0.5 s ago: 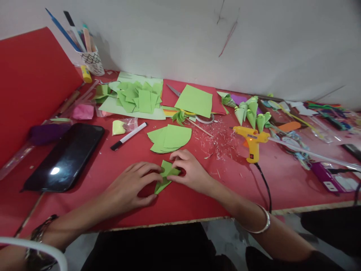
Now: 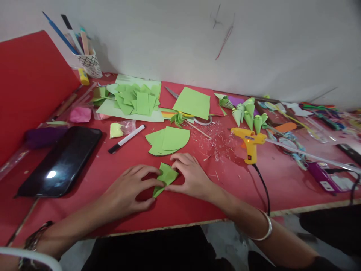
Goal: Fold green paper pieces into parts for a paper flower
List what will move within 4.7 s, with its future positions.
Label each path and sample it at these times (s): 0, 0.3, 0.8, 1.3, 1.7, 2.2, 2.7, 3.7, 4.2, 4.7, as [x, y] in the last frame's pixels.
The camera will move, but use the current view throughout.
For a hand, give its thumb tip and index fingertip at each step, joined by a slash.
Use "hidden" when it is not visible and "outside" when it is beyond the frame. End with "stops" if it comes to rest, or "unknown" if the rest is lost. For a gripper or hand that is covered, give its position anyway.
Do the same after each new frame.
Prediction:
folded green paper petal: [165, 178] [164, 179] [165, 177] [165, 177] [163, 181] [164, 181] [171, 180] [170, 170] stops
pleated green paper flower piece: [178, 118] [178, 118] [178, 118] [178, 118] [178, 118] [178, 118] [178, 118] [178, 118] [176, 114] [175, 110]
left hand: [152, 196]/[164, 187] [153, 196]/[163, 186] [153, 196]/[164, 185] [151, 198]/[164, 183] [151, 197]/[163, 168] [151, 206]/[163, 177] [148, 216]/[172, 190] [160, 197]/[173, 174] [159, 192]/[172, 175] [157, 190]/[172, 175]
right hand: [166, 188]/[175, 174] [160, 192]/[170, 172] [165, 185]/[172, 170] [181, 171]/[181, 165] [169, 192]/[161, 177] [171, 188]/[169, 189] [185, 185]/[176, 185] [144, 135]/[131, 131] [172, 123]/[166, 123] [182, 118]/[175, 112]

